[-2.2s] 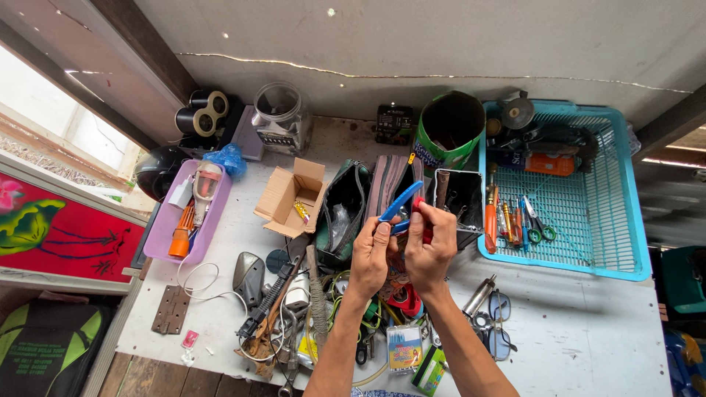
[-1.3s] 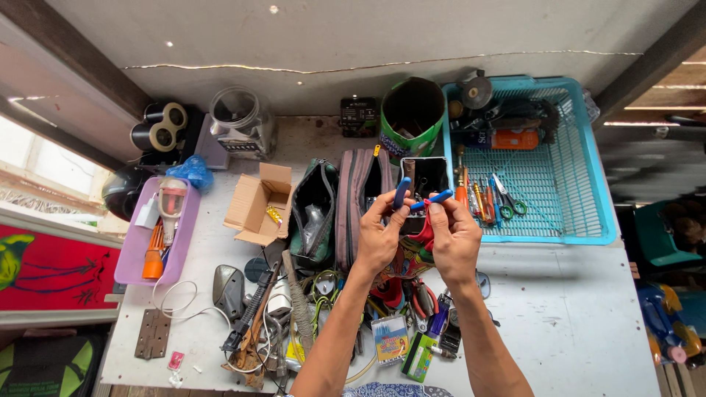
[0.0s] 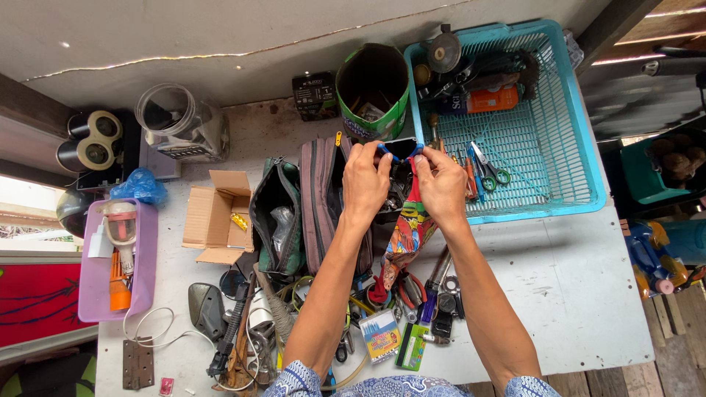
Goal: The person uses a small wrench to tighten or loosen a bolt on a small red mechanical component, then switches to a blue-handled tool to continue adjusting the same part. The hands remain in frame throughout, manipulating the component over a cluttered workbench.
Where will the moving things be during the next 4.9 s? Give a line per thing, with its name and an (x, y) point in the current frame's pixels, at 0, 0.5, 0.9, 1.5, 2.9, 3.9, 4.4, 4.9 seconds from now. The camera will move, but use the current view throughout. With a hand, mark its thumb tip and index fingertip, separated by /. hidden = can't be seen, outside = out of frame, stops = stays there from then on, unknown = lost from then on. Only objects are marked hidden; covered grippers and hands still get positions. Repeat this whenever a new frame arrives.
blue-handled pliers: (398, 158) (399, 157) (398, 157) (403, 158) (405, 177) stops
red patterned cloth: (409, 226) (409, 229) (408, 229) (405, 230) (517, 334) (497, 333) (494, 331) (447, 336)
wire-framed glasses: hidden hidden hidden hidden (485, 289) (469, 271) (460, 265) (405, 267)
left hand: (389, 154)/(382, 142) (391, 152)/(382, 146) (392, 154)/(380, 155) (392, 159)/(380, 152) (484, 295)/(478, 288) (483, 279)/(467, 269) (472, 277)/(461, 266) (411, 288)/(403, 273)
right hand: (418, 155)/(420, 146) (421, 155)/(422, 148) (417, 150)/(419, 139) (419, 148)/(424, 137) (559, 270)/(538, 283) (488, 272)/(483, 268) (482, 272)/(477, 267) (428, 281)/(426, 272)

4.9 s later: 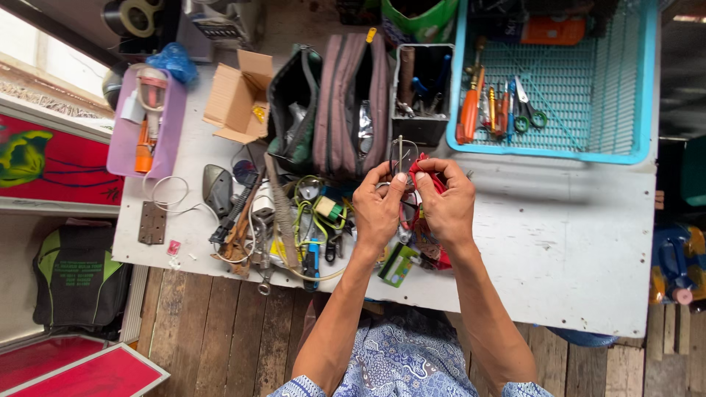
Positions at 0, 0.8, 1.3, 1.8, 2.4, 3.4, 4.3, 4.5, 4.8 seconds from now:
red patterned cloth: (426, 229) (300, 204) (283, 184) (285, 173) (282, 175) (278, 174) (296, 179) (300, 183) (302, 185)
wire-framed glasses: (403, 168) (277, 138) (261, 119) (258, 110) (257, 104) (252, 106) (260, 108) stops
left hand: (401, 178)/(399, 168) (277, 152)/(269, 127) (262, 134)/(259, 117) (260, 124)/(254, 108) (259, 118)/(258, 103) (254, 121)/(252, 106) (257, 122)/(262, 117) (253, 121)/(254, 114) (247, 121)/(249, 113)
right hand: (420, 173)/(420, 165) (282, 147)/(276, 135) (273, 126)/(262, 114) (274, 118)/(263, 107) (270, 108)/(262, 97) (260, 109)/(257, 96) (269, 101)/(266, 87) (266, 116)/(263, 109) (270, 124)/(254, 114)

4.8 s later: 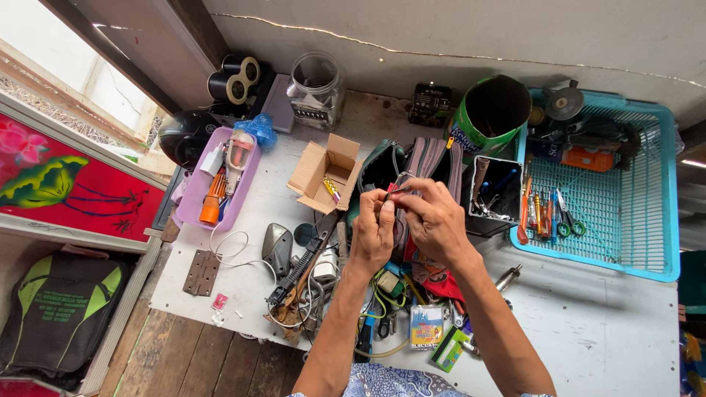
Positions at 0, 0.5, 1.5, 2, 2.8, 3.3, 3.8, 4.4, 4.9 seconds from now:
red patterned cloth: (430, 266) (423, 265) (416, 264) (418, 258) (417, 254) (416, 254) (409, 254) (408, 254) (412, 259)
left hand: (388, 203)/(386, 195) (382, 201)/(380, 195) (379, 199)/(376, 191) (383, 198)/(379, 192) (378, 198)/(376, 191) (378, 195)/(376, 189) (385, 196)/(381, 189) (383, 195)/(379, 181) (400, 208)/(384, 174)
right hand: (406, 209)/(396, 199) (401, 202)/(392, 192) (399, 214)/(387, 188) (410, 203)/(399, 177) (404, 200)/(391, 182) (410, 200)/(394, 181) (408, 201)/(401, 179) (413, 194)/(407, 177) (413, 194)/(412, 182)

